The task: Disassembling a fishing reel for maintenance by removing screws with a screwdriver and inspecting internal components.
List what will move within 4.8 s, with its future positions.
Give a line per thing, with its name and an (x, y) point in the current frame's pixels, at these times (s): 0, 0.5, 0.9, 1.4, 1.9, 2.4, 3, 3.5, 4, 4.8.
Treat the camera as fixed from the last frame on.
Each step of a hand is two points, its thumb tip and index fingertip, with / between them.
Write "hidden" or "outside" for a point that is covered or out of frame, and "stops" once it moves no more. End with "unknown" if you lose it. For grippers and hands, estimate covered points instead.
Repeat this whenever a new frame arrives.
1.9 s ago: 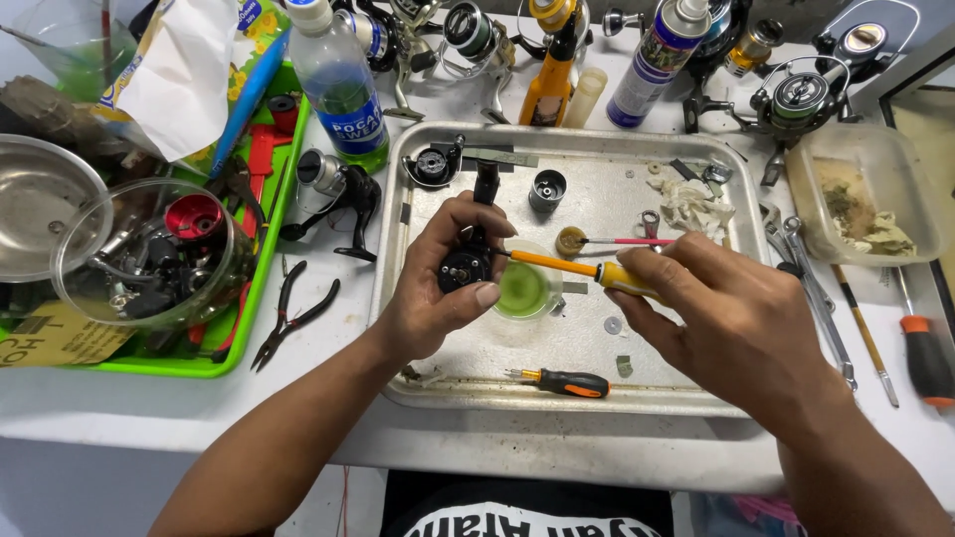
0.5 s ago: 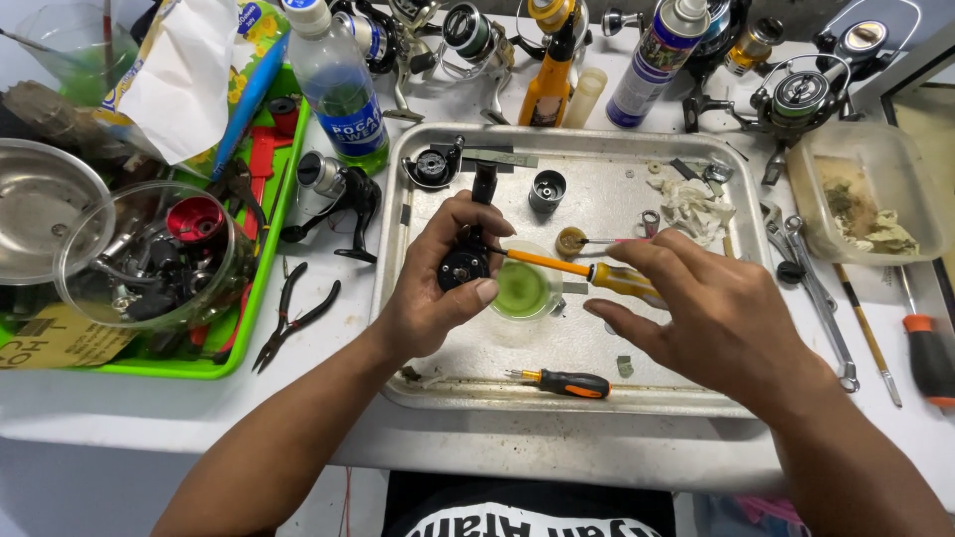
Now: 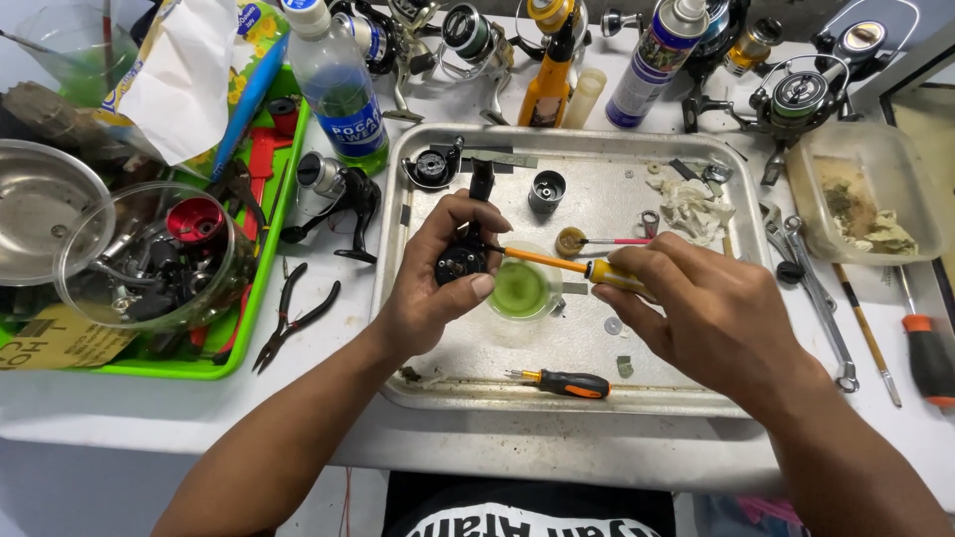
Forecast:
black fishing reel body: (464, 252) (469, 256) (470, 259) (469, 257) (473, 261) (475, 265) (469, 260) (472, 265) stops
left hand: (485, 281)/(499, 233) (489, 286)/(506, 237) (493, 290)/(509, 240) (491, 286)/(508, 237) (496, 290)/(513, 240) (500, 294)/(516, 245) (492, 289)/(508, 237) (498, 294)/(513, 243) stops
right hand: (600, 292)/(619, 265) (590, 312)/(623, 267) (594, 300)/(606, 254) (600, 289)/(609, 268) (602, 291)/(620, 267) (608, 287)/(610, 269) (594, 283)/(610, 267) (600, 291)/(609, 270) (601, 286)/(603, 271) (597, 282)/(597, 274)

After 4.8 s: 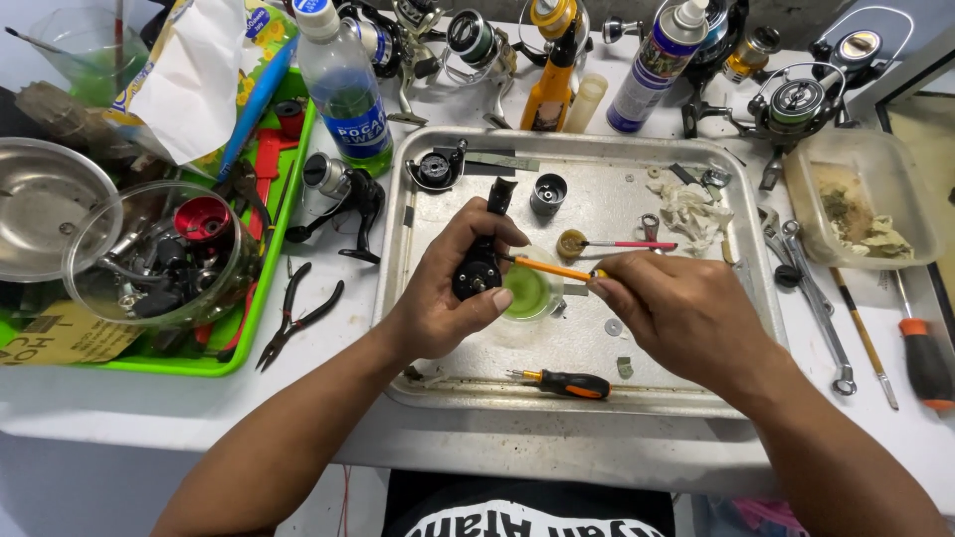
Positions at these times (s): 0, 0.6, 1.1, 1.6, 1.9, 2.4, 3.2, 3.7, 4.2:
yellow-handled screwdriver with orange shaft: (592, 277) (589, 276) (590, 276) (593, 278) (589, 285) (605, 275) (608, 288) stops
left hand: (506, 295)/(521, 241) (501, 292)/(516, 235) (500, 291)/(518, 237) (503, 296)/(521, 242) (505, 299)/(525, 241) (479, 278)/(513, 217) (497, 291)/(517, 214) (505, 290)/(513, 244) (509, 284)/(509, 256)
right hand: (598, 281)/(597, 273) (579, 299)/(581, 252) (589, 299)/(592, 258) (597, 293)/(600, 270) (595, 286)/(589, 283) (604, 294)/(619, 259) (603, 302)/(617, 276) (615, 306)/(617, 277) (610, 309)/(623, 284)

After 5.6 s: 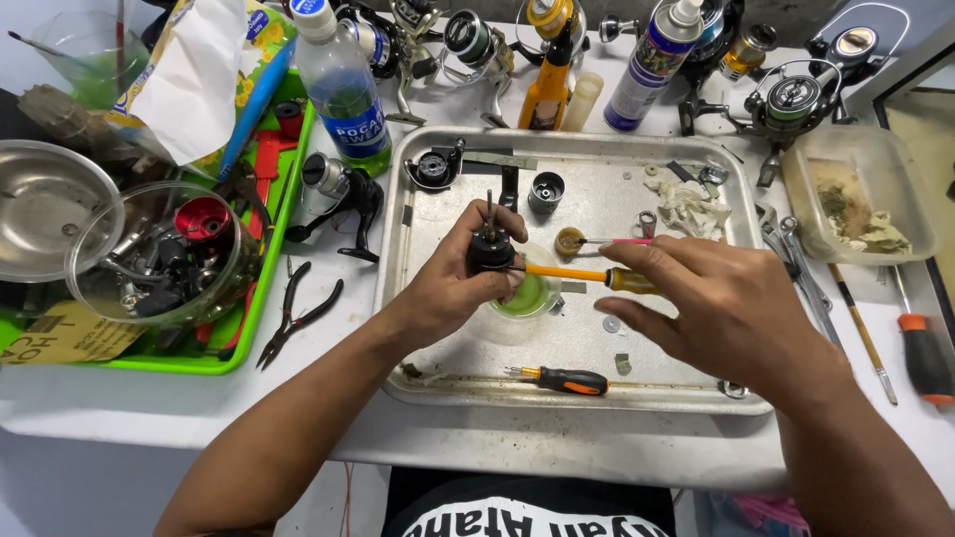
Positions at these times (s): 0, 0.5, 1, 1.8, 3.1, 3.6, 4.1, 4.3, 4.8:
right hand: (600, 306)/(610, 255) (610, 297)/(617, 270) (597, 314)/(621, 265) (601, 304)/(600, 249) (593, 317)/(606, 256) (612, 306)/(629, 271) (610, 299)/(627, 280) (616, 296)/(621, 279) (598, 325)/(611, 258)

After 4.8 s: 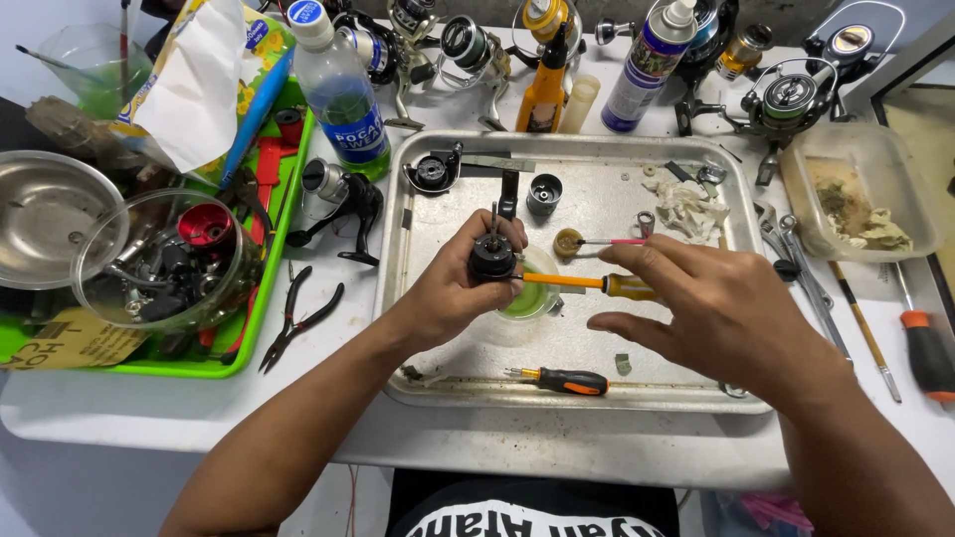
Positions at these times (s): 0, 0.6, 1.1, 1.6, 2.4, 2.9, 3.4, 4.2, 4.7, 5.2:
black fishing reel body: (494, 257) (491, 253) (490, 253) (476, 241) stops
yellow-handled screwdriver with orange shaft: (606, 283) (605, 279) (602, 282) (618, 281) (598, 279) (594, 285) (591, 286) stops
left hand: (519, 290)/(514, 251) (517, 286)/(513, 250) (516, 284)/(511, 247) (497, 268)/(494, 228) (504, 266)/(496, 235) stops
right hand: (595, 325)/(607, 257) (609, 298)/(621, 276) (605, 304)/(614, 278) (619, 296)/(628, 273) (601, 280)/(608, 274) (595, 300)/(604, 272) (596, 297)/(618, 286) (602, 285)/(618, 289) (588, 294)/(611, 283) (586, 299)/(600, 280)

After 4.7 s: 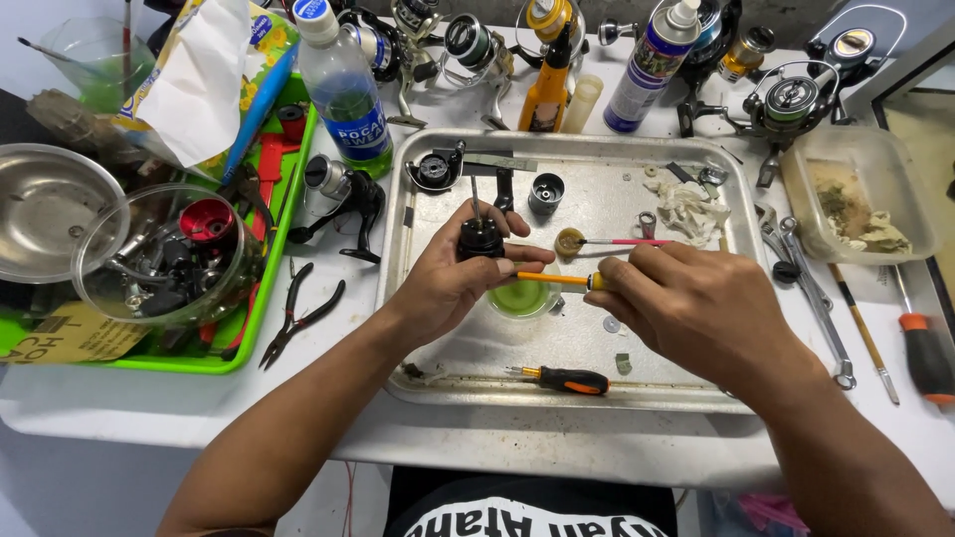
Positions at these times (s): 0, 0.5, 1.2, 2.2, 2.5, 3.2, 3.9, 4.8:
right hand: (592, 293)/(614, 282) (589, 298)/(603, 279) (591, 297)/(610, 282) (605, 287)/(612, 285) (605, 283)/(615, 287) (586, 298)/(605, 287) (577, 314)/(592, 266) (586, 302)/(586, 280)

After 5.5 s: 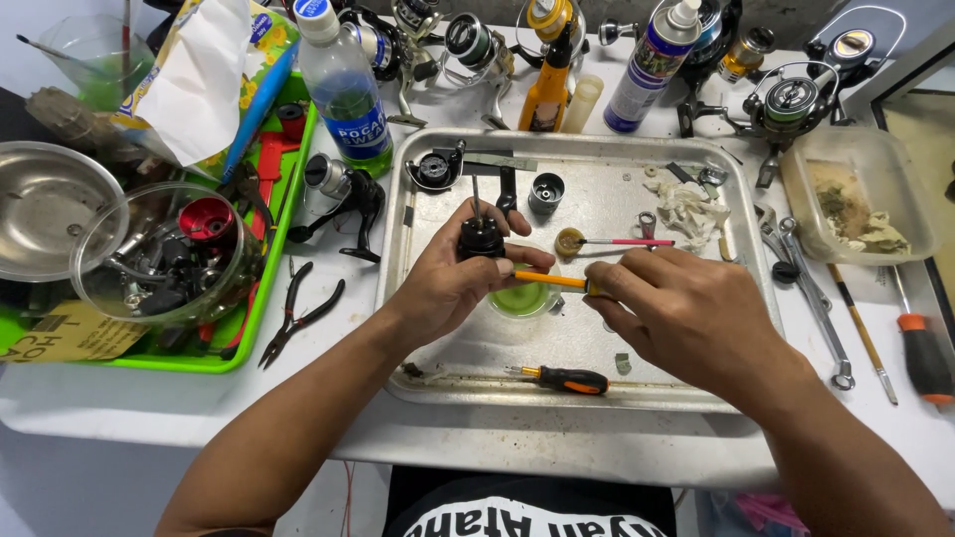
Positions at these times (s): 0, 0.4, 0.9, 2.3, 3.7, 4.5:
yellow-handled screwdriver with orange shaft: (588, 285) (586, 288) (585, 288) (583, 286) (568, 290) (573, 294)
right hand: (600, 293)/(594, 278) (596, 294)/(588, 278) (591, 299)/(601, 291) (586, 295)/(595, 284) (569, 291)/(558, 284) (571, 294)/(564, 289)

